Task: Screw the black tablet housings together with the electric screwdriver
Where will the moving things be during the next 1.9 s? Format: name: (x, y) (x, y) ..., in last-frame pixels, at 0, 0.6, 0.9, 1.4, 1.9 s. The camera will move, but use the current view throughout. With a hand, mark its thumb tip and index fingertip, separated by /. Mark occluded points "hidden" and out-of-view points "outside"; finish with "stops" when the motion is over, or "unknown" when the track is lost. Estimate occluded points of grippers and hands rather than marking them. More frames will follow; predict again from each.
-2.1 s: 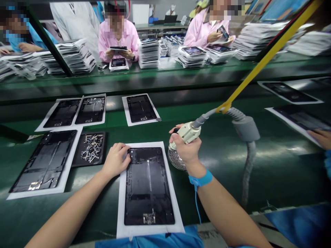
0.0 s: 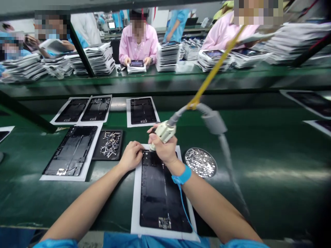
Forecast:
cream electric screwdriver: (164, 132) (220, 143) (217, 142) (222, 143) (193, 179)
black tablet housing on white sheet: (162, 191) (160, 167) (161, 163) stops
left hand: (140, 150)/(145, 151) (161, 136)/(159, 138) (162, 132)/(160, 134) stops
right hand: (152, 134)/(155, 129) (200, 141)/(206, 136) (197, 141)/(202, 135) (202, 141)/(207, 136) (175, 185)/(170, 172)

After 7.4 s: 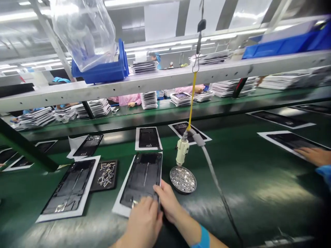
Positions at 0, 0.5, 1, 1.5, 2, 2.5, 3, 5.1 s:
cream electric screwdriver: (182, 149) (182, 149) (182, 149) (182, 149) (170, 153) (173, 154) (173, 156) (131, 162)
black tablet housing on white sheet: (143, 179) (162, 216) (162, 220) (162, 221) (160, 223) (162, 223) (162, 224) (168, 229)
small metal bracket: hidden hidden hidden (128, 174) (140, 180) hidden hidden hidden
left hand: (155, 211)/(157, 213) (122, 202)/(125, 202) (100, 172)/(102, 174) (128, 176)/(130, 172) (138, 180)/(141, 181) (140, 188)/(141, 183) (141, 184)/(141, 179) (137, 181)/(142, 183)
right hand: (151, 186)/(148, 182) (172, 212)/(168, 212) (177, 207)/(183, 213) (176, 197)/(181, 208) (162, 156)/(164, 159) (171, 162)/(171, 158) (169, 162)/(171, 158) (132, 170)/(135, 166)

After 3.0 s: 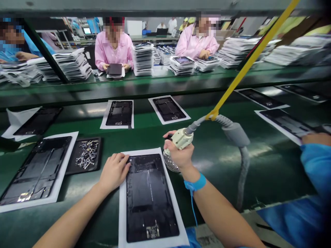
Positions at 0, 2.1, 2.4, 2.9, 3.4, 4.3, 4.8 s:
cream electric screwdriver: (181, 139) (113, 149) (155, 143) (176, 143) (176, 143) (144, 175) (147, 173)
black tablet housing on white sheet: (149, 196) (146, 199) (147, 196) (148, 196) (147, 196) (142, 162) (139, 162)
left hand: (128, 163)/(129, 158) (124, 160)/(130, 161) (122, 160)/(130, 158) (121, 159)/(129, 158) (123, 158)/(129, 155) (138, 134)/(137, 136) (125, 166)/(119, 170)
right hand: (165, 141)/(167, 136) (117, 151)/(121, 146) (148, 143)/(152, 137) (165, 142)/(169, 137) (165, 141)/(169, 136) (144, 177)/(144, 165) (139, 176)/(141, 166)

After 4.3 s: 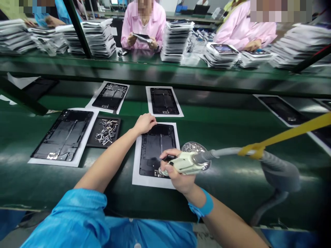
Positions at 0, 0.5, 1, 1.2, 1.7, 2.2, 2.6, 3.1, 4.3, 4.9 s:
cream electric screwdriver: (185, 163) (178, 161) (210, 156) (208, 155) (212, 150) (212, 152) (214, 148) (220, 141) (223, 140) (226, 141)
black tablet housing on white sheet: (158, 150) (159, 149) (148, 117) (126, 84) (101, 89) stops
black tablet housing on white sheet: (110, 96) (110, 96) (110, 96) (110, 96) (92, 87) (94, 74) (100, 49) (169, 178) (163, 186) (163, 186)
left hand: (156, 122)/(154, 124) (140, 150)/(132, 153) (120, 111)/(120, 114) (102, 87)/(102, 90) (87, 95)/(80, 95) unknown
right hand: (164, 165)/(167, 154) (159, 162)/(163, 154) (186, 152)/(189, 146) (186, 150)/(187, 146) (189, 147)/(188, 142) (188, 147)/(187, 143) (192, 143)/(193, 140) (200, 138)/(201, 136) (201, 137)/(202, 136) (202, 138)/(204, 136)

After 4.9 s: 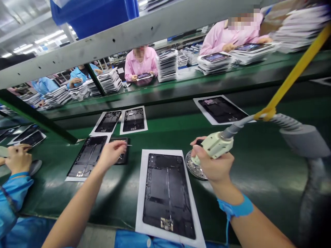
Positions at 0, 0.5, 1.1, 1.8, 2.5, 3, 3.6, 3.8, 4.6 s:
cream electric screwdriver: (215, 145) (212, 146) (213, 146) (209, 145) (210, 144) (214, 145) (216, 147) (201, 155) (190, 159)
small metal bracket: (128, 145) (151, 154) hidden hidden hidden hidden hidden hidden hidden
left hand: (125, 146)/(126, 145) (148, 155)/(152, 156) (154, 164)/(154, 157) (148, 158)/(151, 155) (148, 158)/(151, 156) (148, 158)/(152, 156) (158, 162)/(159, 160) (171, 177)/(170, 172) (170, 177)/(171, 180)
right hand: (193, 145)/(196, 143) (191, 147)/(194, 144) (191, 146)/(195, 143) (189, 145)/(193, 141) (190, 144)/(194, 141) (192, 142)/(197, 140) (192, 144)/(196, 141) (182, 154)/(184, 148) (172, 160)/(173, 153)

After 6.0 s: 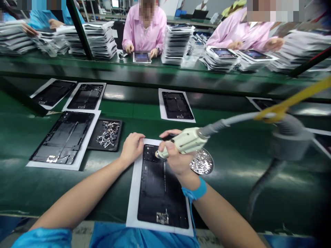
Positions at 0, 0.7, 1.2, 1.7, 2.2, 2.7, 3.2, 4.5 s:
cream electric screwdriver: (186, 141) (160, 132) (196, 133) (224, 142) (222, 142) (221, 162) (194, 171) hidden
black tablet housing on white sheet: (162, 186) (162, 188) (162, 185) (160, 169) (160, 166) (162, 156) (161, 155) (105, 99)
left hand: (142, 141)/(146, 140) (140, 139)/(144, 137) (146, 140)/(147, 137) (160, 135)/(158, 137) (160, 132)/(158, 134) (162, 127)/(160, 128) (162, 127)/(160, 124) (83, 96)/(82, 98)
right hand: (164, 142)/(168, 135) (144, 133)/(148, 128) (172, 132)/(177, 125) (201, 139)/(207, 134) (200, 139)/(205, 134) (195, 157)/(194, 149) (172, 173)/(174, 160) unknown

